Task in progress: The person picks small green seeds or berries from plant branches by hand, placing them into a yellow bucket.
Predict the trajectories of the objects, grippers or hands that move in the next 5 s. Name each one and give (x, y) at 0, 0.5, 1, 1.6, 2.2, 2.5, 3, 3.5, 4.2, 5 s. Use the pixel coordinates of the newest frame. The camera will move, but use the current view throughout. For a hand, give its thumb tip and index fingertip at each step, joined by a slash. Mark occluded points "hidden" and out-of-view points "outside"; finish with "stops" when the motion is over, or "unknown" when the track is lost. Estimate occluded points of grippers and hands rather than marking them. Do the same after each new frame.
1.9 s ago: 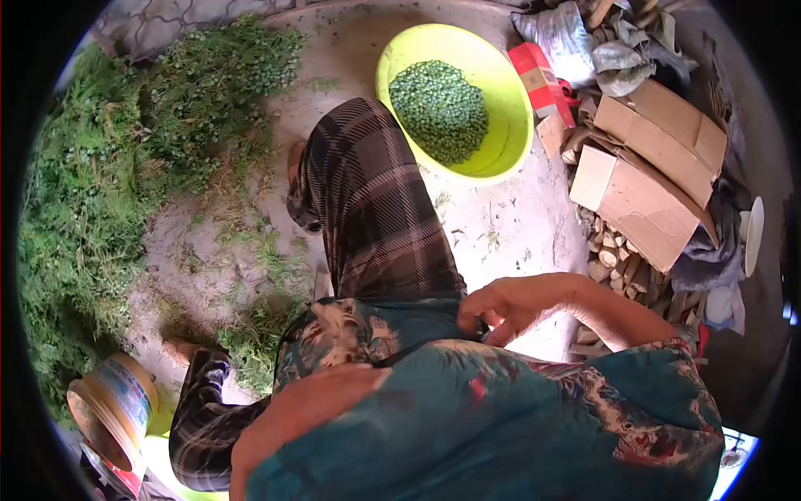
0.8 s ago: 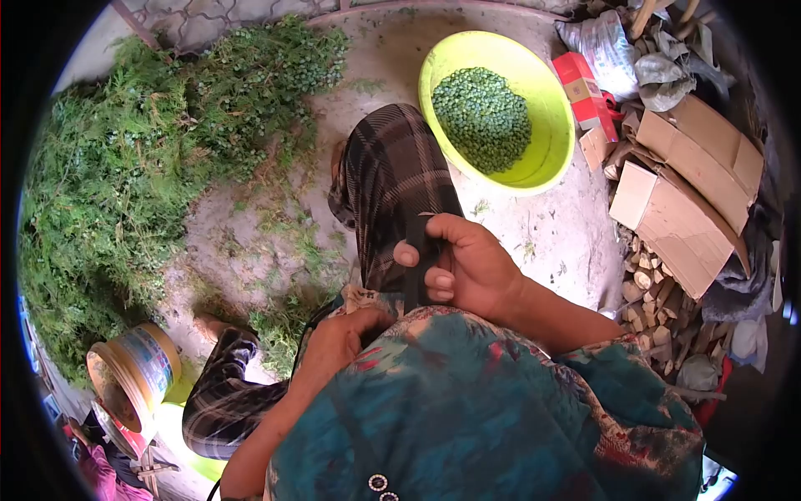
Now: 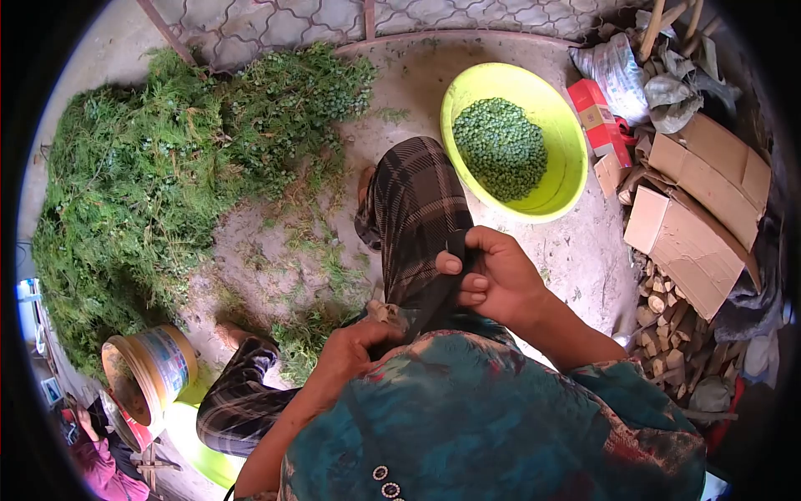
left hand: (392, 366)/(401, 338) (400, 367)/(401, 340) (377, 435)/(418, 407) (392, 451)/(427, 421) (373, 453)/(420, 426) (359, 448)/(407, 423) (351, 365)/(363, 346) (322, 259)/(326, 257) (327, 244)/(327, 236) (218, 461)/(218, 460)
right hand: (466, 238)/(458, 240) (458, 228)/(445, 230) (431, 214)/(420, 219) (419, 209)/(410, 217) (454, 223)/(442, 231) (482, 237)/(473, 247) (485, 315)/(473, 306) (467, 142)/(458, 147) (358, 169)/(359, 171) (339, 179)/(337, 180)

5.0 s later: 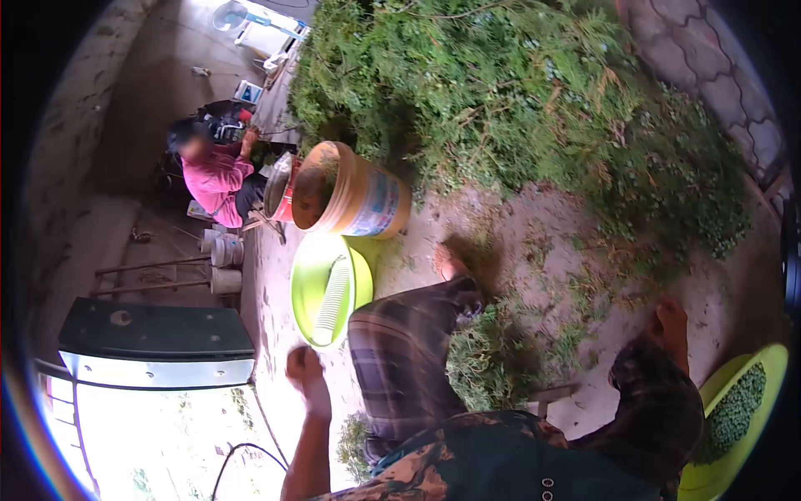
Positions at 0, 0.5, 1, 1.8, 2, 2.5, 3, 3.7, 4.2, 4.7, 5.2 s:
green cypress sprig with berries: hidden hidden hidden (672, 257) (676, 261) (684, 250) (669, 259) (677, 258) (650, 241) (633, 241) (644, 247)
left hand: (316, 356)/(317, 354) (357, 356)/(360, 359) (527, 251)/(530, 248) (658, 266)/(657, 264) (668, 264)/(668, 259) (677, 247)/(676, 251) (665, 244)/(669, 252) (675, 246)/(675, 253) (644, 226)/(648, 230) (629, 224)/(633, 229) (641, 231)/(641, 238)
right hand: (660, 307)/(658, 302) (657, 314)/(657, 304) (668, 298)/(667, 298) (674, 288)/(676, 283) (689, 292)/(685, 292) (696, 275)/(689, 276) (681, 274)/(673, 281) (686, 274)/(674, 274) (686, 265)/(691, 266) (697, 267)/(692, 272) (689, 258)/(696, 250)

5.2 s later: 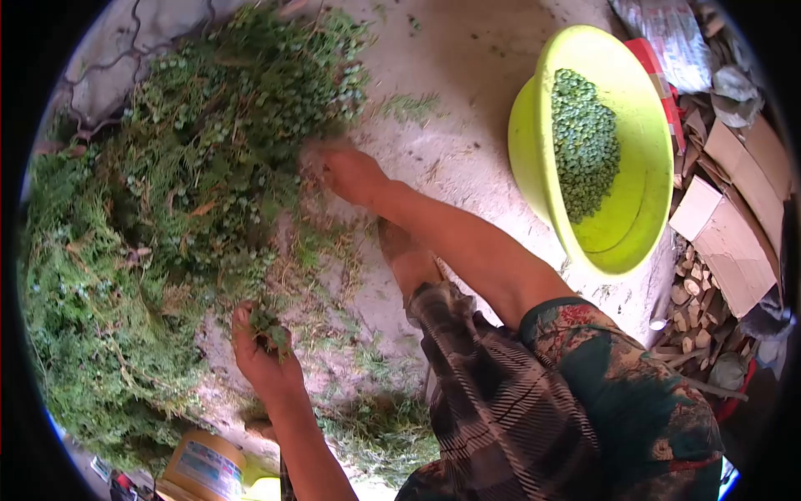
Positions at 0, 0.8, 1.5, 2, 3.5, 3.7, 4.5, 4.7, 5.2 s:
green cypress sprig with berries: (259, 313) (280, 284) (270, 298) (286, 307) (292, 302) (287, 302) (288, 273) (276, 263) (293, 254)
handful of green berries: hidden hidden hidden (322, 284) (332, 267) (326, 271) (349, 244) (328, 262) (346, 270)
left hand: (235, 314)/(248, 307) (256, 284)/(265, 273) (266, 303)/(273, 283) (260, 284)/(267, 266) (269, 277)/(272, 265) (268, 279)/(264, 264) (261, 257)/(267, 244) (260, 258)/(264, 246) (271, 260)/(276, 253)
right hand: (327, 173)/(321, 155) (333, 235)/(328, 237) (331, 240)/(317, 248) (309, 322)/(289, 292) (308, 289)/(310, 291) (300, 299)/(297, 281) (334, 258)/(322, 254) (321, 290)/(307, 267) (322, 278)/(310, 280)

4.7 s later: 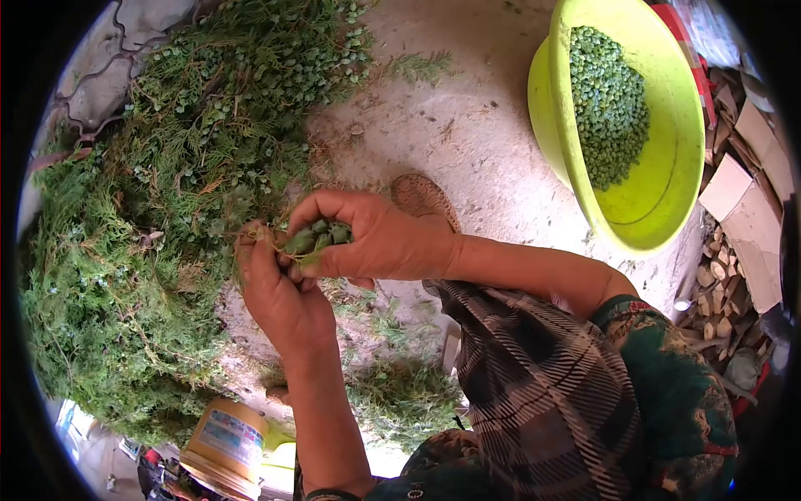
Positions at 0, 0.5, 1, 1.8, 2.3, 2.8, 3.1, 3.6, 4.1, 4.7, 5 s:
green cypress sprig with berries: (273, 238) (290, 227) (212, 243) (270, 215) (279, 209) (290, 195) (274, 219) (309, 231) (311, 223) (336, 229) (323, 236)
handful of green berries: (320, 235) (338, 244) (356, 252) hidden hidden hidden (407, 198) (342, 204) (351, 202) (361, 200) (383, 208)
left hand: (256, 234)/(261, 221) (268, 235)/(274, 227) (217, 243)/(217, 230) (284, 245)/(273, 220) (289, 235)/(284, 221) (312, 213)/(311, 198) (284, 235)/(286, 225) (323, 242)/(320, 224) (312, 220)/(325, 238) (310, 213)/(324, 219) (286, 214)/(300, 224)
right hand: (312, 266)/(300, 241) (313, 253)/(304, 254) (348, 254)/(342, 275) (335, 274)/(328, 251) (345, 247)/(345, 238) (385, 215)/(370, 201) (422, 196)/(389, 184) (313, 236)/(312, 200) (326, 235)/(320, 213) (360, 186)/(349, 184) (369, 184)/(365, 190)

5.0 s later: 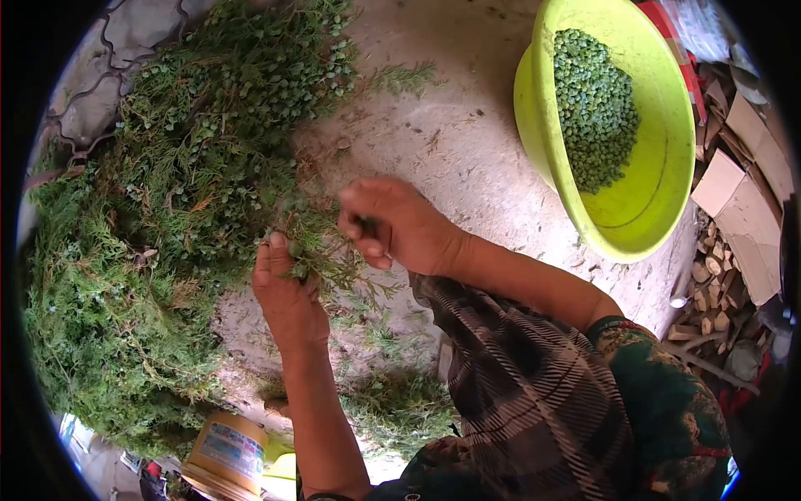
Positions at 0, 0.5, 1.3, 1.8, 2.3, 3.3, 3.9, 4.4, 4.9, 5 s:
green cypress sprig with berries: (310, 254) (297, 254) (282, 257) (310, 279) (290, 271) (266, 264) (294, 281) (284, 326) hidden hidden
handful of green berries: (367, 227) hidden hidden (318, 250) (369, 208) (639, 138) hidden hidden hidden hidden
small handful of green berries: hidden hidden hidden hidden hidden hidden hidden (385, 238) (373, 249) (366, 253)
left hand: (273, 234)/(288, 243) (268, 239)/(281, 253) (258, 246)/(270, 255) (308, 268)/(315, 267) (268, 263)/(278, 258) (237, 260)/(254, 252) (274, 274)/(281, 288) (261, 287)/(268, 302) (288, 326)/(286, 321) (282, 321)/(277, 317)
right hand: (352, 203)/(349, 209) (331, 217)/(329, 213) (323, 280)/(322, 280) (304, 268)/(300, 246) (360, 184)/(349, 191) (544, 82)/(527, 73) (317, 298)/(317, 282) (361, 220)/(362, 235) (346, 238)/(347, 248) (340, 246)/(343, 255)

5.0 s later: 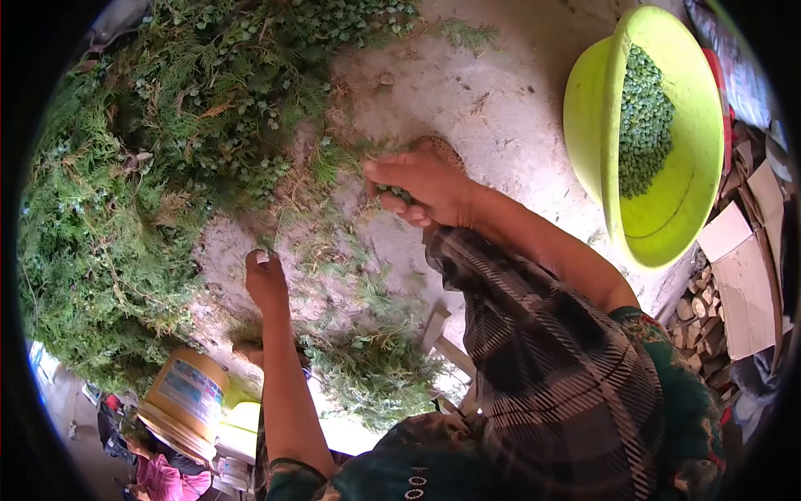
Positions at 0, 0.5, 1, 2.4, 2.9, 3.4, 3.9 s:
leafy cypress branch: hidden hidden (301, 116) (288, 91) (308, 165) (315, 156) (312, 165)
small handful of green berries: (397, 193) (379, 183) (389, 161) hidden (361, 120) hidden hidden
left hand: (273, 257)/(267, 252) (303, 207)/(301, 203) (329, 146)/(324, 145) (261, 154)/(263, 132) (275, 206)/(286, 191) (300, 212)/(305, 186) (302, 163)/(309, 176)
right hand: (371, 178)/(368, 191) (359, 153)/(357, 166) (381, 129)/(369, 135) (425, 75)/outside (337, 147)/(331, 120) (337, 134)/(326, 130) (349, 123)/(343, 123)

